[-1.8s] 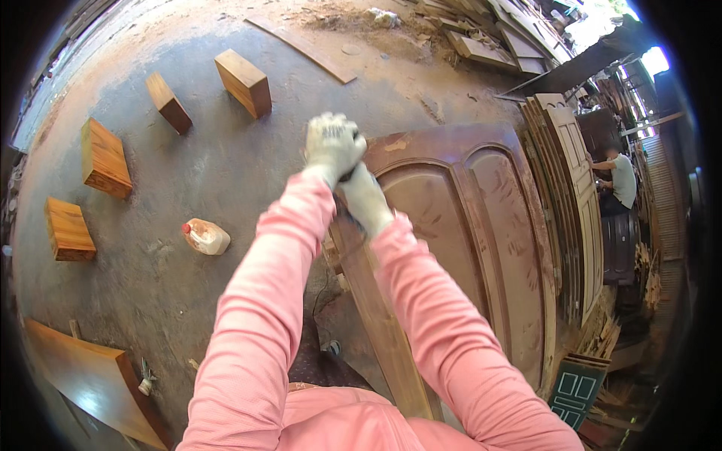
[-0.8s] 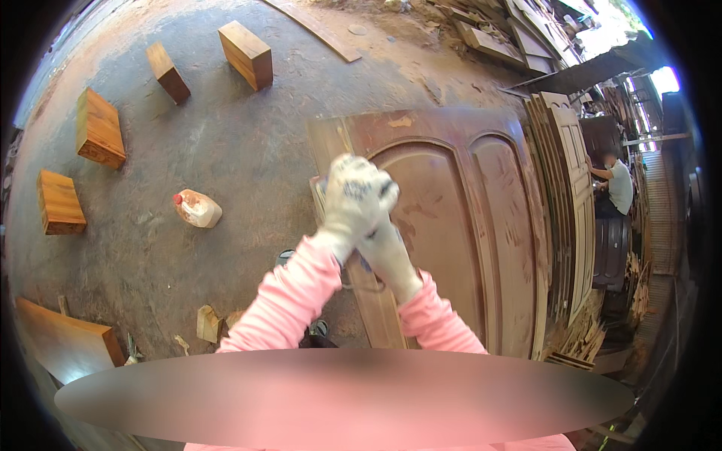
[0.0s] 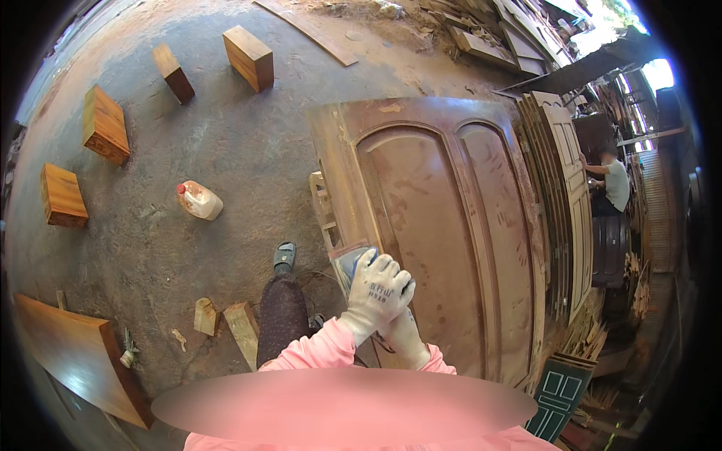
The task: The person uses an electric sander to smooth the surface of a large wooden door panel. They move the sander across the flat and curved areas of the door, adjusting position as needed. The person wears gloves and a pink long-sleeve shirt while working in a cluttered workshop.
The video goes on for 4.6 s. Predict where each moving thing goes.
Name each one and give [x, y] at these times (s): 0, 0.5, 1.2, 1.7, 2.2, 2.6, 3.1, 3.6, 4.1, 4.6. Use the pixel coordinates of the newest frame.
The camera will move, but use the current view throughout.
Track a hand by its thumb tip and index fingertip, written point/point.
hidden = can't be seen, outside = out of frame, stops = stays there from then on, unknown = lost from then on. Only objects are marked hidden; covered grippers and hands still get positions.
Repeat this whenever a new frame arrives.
blue-grey corded electric sander: [363, 277] [330, 146] [325, 129] [330, 124] [342, 151] [366, 265] [350, 165] [347, 119] [352, 125] [360, 129]
left hand: [410, 283]/[404, 279] [351, 100]/[341, 102] [346, 81]/[336, 84] [357, 82]/[349, 84] [362, 107]/[355, 106] [416, 272]/[409, 270] [394, 141]/[385, 140] [375, 76]/[366, 78] [382, 84]/[373, 86] [383, 94]/[376, 96]
right hand: [368, 313]/[375, 290] [317, 144]/[335, 134] [315, 125]/[332, 118] [323, 126]/[340, 119] [333, 148]/[350, 140] [379, 307]/[382, 288] [361, 182]/[366, 176] [338, 110]/[354, 105] [348, 123]/[363, 118] [350, 132]/[366, 129]

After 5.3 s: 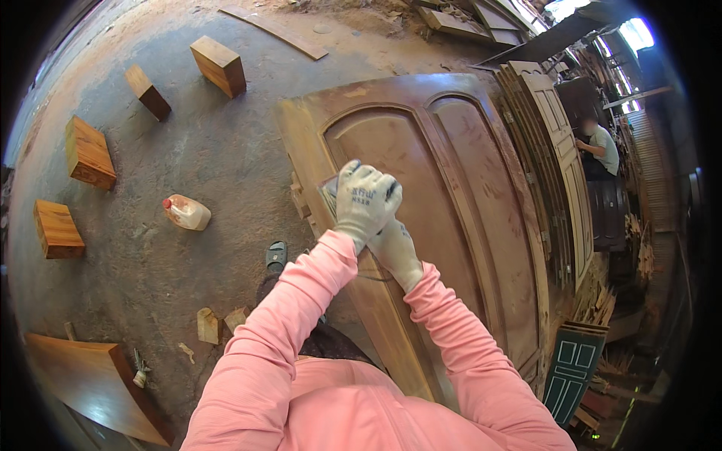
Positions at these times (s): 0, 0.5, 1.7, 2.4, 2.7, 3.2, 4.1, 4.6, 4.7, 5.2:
blue-grey corded electric sander: [347, 203] [357, 218] [346, 224] [287, 101] [288, 107] [294, 128] [308, 98] [306, 101] [303, 114] [281, 92]
left hand: [398, 188]/[389, 188] [407, 212]/[401, 210] [393, 219]/[387, 217] [300, 56]/[293, 60] [302, 61]/[296, 66] [318, 90]/[313, 90] [332, 55]/[328, 58] [327, 60]/[322, 63] [320, 65]/[315, 67] [294, 53]/[289, 54]
right hand: [361, 230]/[374, 216] [371, 253]/[379, 243] [358, 258]/[368, 247] [280, 104]/[298, 94] [280, 106]/[298, 98] [297, 135]/[313, 123] [310, 98]/[321, 91] [300, 100]/[317, 92] [293, 103]/[308, 94] [275, 102]/[293, 93]

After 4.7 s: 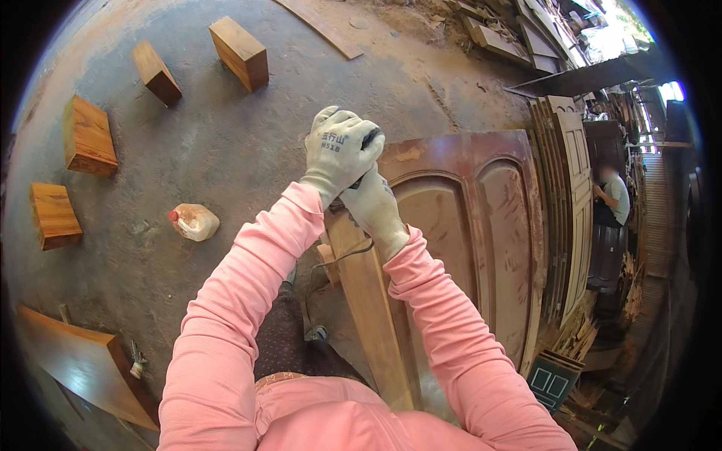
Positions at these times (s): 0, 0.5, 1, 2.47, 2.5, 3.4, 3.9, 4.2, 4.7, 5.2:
blue-grey corded electric sander: [350, 184] [324, 150] [329, 174] [376, 343] [374, 334] [376, 239] [376, 254] [383, 293] [382, 343] [339, 219]
left hand: [380, 126]/[372, 123] [351, 105]/[343, 101] [353, 111]/[347, 110] [423, 350]/[420, 349] [422, 346]/[420, 344] [423, 213]/[416, 205] [419, 232]/[413, 224] [436, 295]/[432, 292] [423, 356]/[423, 354] [370, 169]/[363, 164]
right hand: [339, 167]/[356, 151] [315, 158]/[337, 144] [314, 149]/[334, 135] [384, 361]/[386, 344] [384, 358]/[386, 343] [375, 243]/[391, 224] [372, 260]/[389, 247] [385, 311]/[396, 298] [383, 367]/[393, 355] [333, 211]/[354, 191]

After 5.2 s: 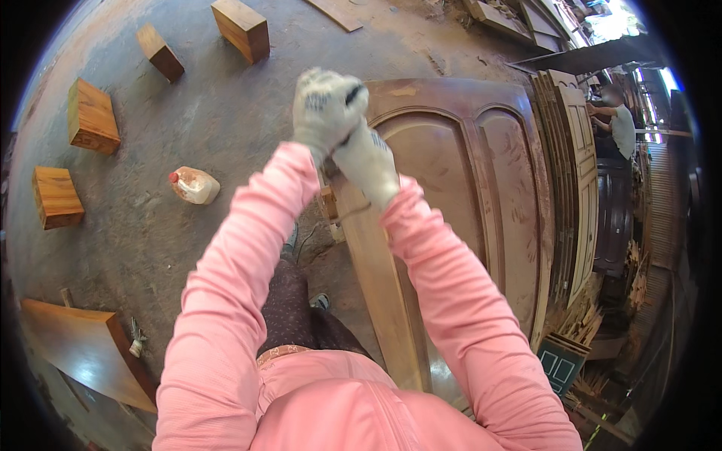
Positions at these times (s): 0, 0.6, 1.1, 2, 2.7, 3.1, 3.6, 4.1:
blue-grey corded electric sander: [335, 144] [367, 285] [341, 199] [340, 123] [341, 152] [339, 171] [318, 78] [316, 98]
left hand: [364, 90]/[357, 88] [412, 305]/[412, 300] [378, 154]/[375, 147] [374, 88]/[371, 83] [371, 103]/[366, 98] [377, 151]/[376, 143] [348, 32]/[343, 29] [339, 51]/[337, 48]
right hand: [328, 137]/[350, 121] [380, 319]/[397, 296] [344, 198]/[356, 178] [338, 133]/[357, 122] [335, 144]/[353, 129] [344, 188]/[357, 172] [315, 77]/[332, 70] [310, 91]/[324, 89]

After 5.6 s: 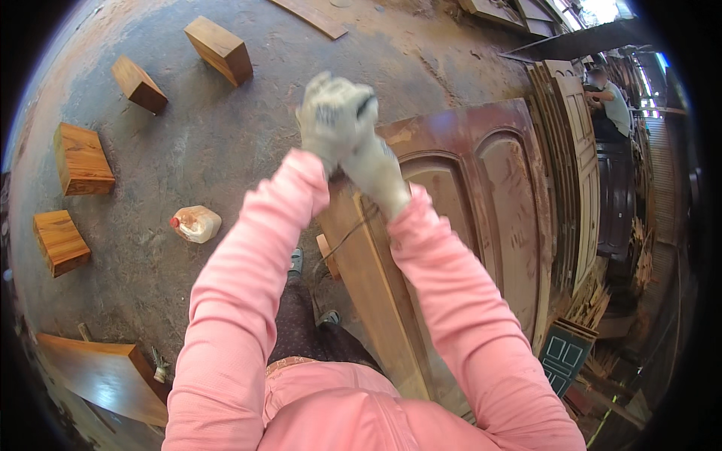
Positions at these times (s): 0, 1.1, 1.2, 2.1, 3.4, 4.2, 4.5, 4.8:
blue-grey corded electric sander: [338, 152] [346, 142] [346, 152] [347, 230] [308, 163] [415, 394] [412, 366] [377, 300]
left hand: [374, 113]/[369, 105] [384, 104]/[379, 98] [383, 105]/[379, 98] [394, 248]/[396, 239] [332, 108]/[329, 101] [418, 425]/[431, 419] [417, 385]/[433, 379] [362, 312]/[404, 290]
right hand: [336, 149]/[353, 128] [342, 141]/[359, 126] [340, 148]/[355, 134] [361, 275]/[381, 235] [300, 155]/[317, 142] [409, 413]/[417, 406] [407, 378]/[423, 371] [382, 305]/[388, 302]

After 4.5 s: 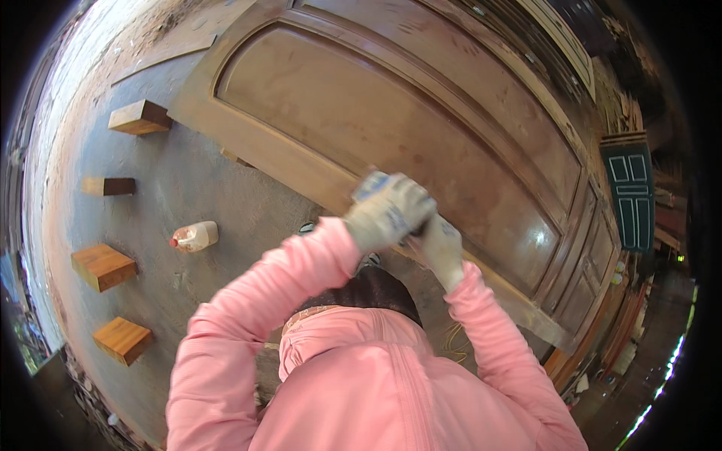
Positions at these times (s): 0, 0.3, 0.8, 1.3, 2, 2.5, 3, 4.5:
blue-grey corded electric sander: [389, 209] [264, 148] [408, 238] [490, 286] [387, 225] [501, 293] [432, 263] [453, 284]
left hand: [410, 228]/[422, 208] [260, 168]/[281, 123] [400, 253]/[429, 225] [498, 314]/[512, 301] [389, 241]/[412, 212] [512, 322]/[525, 310] [433, 276]/[454, 250] [453, 303]/[471, 278]
right hand: [402, 232]/[418, 212] [278, 152]/[285, 146] [415, 245]/[421, 237] [498, 309]/[507, 303] [393, 230]/[398, 222] [508, 317]/[517, 312] [437, 263]/[444, 255] [451, 289]/[462, 279]

